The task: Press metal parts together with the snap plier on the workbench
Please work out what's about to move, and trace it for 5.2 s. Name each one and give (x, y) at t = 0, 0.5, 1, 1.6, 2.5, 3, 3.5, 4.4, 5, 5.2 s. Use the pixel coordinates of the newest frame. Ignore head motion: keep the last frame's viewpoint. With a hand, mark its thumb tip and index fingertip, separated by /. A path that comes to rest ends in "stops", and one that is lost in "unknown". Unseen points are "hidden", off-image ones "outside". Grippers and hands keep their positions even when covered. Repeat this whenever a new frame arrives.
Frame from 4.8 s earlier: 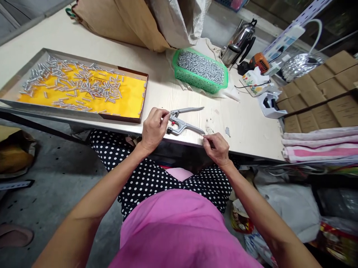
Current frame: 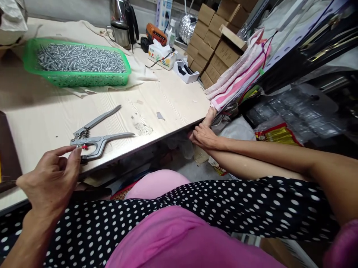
left hand: (80, 151)/(71, 145) (79, 152)/(73, 147) (78, 153)/(75, 150) (78, 154)/(77, 151) unknown
right hand: (194, 138)/(197, 134) (193, 140)/(197, 134) (191, 144)/(195, 138) (198, 135)/(199, 135) (194, 148)/(193, 141) (204, 129)/(202, 126) (203, 116)/(201, 106) (106, 141)/(103, 138) (106, 124)/(98, 121) (96, 120)/(98, 121)

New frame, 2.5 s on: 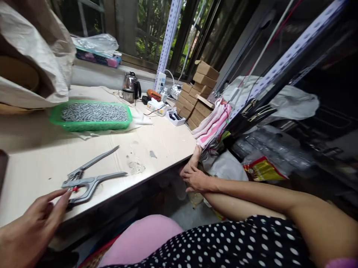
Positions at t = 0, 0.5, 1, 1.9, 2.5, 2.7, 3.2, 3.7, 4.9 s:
silver snap plier: (89, 179) (89, 179) (89, 179) (86, 184) (87, 184) (85, 182) (82, 188) (85, 184) (85, 188)
right hand: (185, 187)/(183, 179) (193, 167)/(190, 164) (189, 156)/(187, 147) (100, 183)/(96, 180) (102, 165)/(95, 162) (94, 161)/(95, 162) (96, 187)/(93, 183) (104, 180)/(100, 182) (103, 193)/(90, 167)

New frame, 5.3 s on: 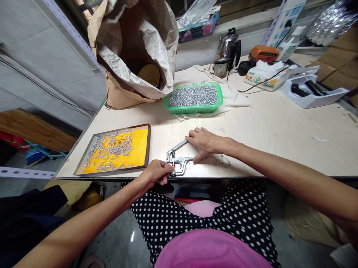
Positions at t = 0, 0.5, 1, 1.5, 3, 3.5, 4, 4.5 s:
silver snap plier: (182, 157) (183, 157) (194, 152) (194, 154) (176, 162) (185, 160) (186, 158) (190, 156)
left hand: (176, 168)/(170, 174) (177, 163)/(175, 161) (193, 161)/(193, 147) (195, 160)/(192, 152) (215, 190)/(210, 161) (159, 151)/(162, 148) (132, 136)/(132, 136) (123, 141)/(124, 143)
right hand: (192, 162)/(188, 142) (193, 160)/(193, 150) (200, 161)/(201, 149) (198, 158)/(198, 150) (153, 128)/(151, 127) (190, 133)/(184, 130) (198, 164)/(196, 156) (200, 164)/(197, 156)

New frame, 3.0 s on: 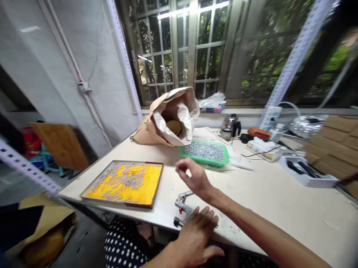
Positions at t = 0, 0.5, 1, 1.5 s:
silver snap plier: (187, 208) (198, 208) (197, 207) (202, 206)
left hand: (227, 260)/(221, 219) (173, 191)/(176, 189) (149, 169)/(149, 169) (144, 171)/(143, 173)
right hand: (181, 168)/(178, 167) (205, 181)/(200, 177) (208, 218)/(206, 209) (210, 219)/(208, 209)

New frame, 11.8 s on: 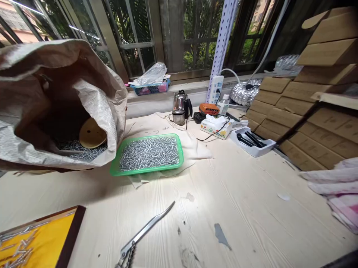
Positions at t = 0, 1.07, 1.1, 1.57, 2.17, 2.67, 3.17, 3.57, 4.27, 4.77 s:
silver snap plier: (137, 249) (137, 249) (137, 249) (137, 249) (137, 249) (144, 266) (146, 258) (146, 256) (146, 258) (149, 252)

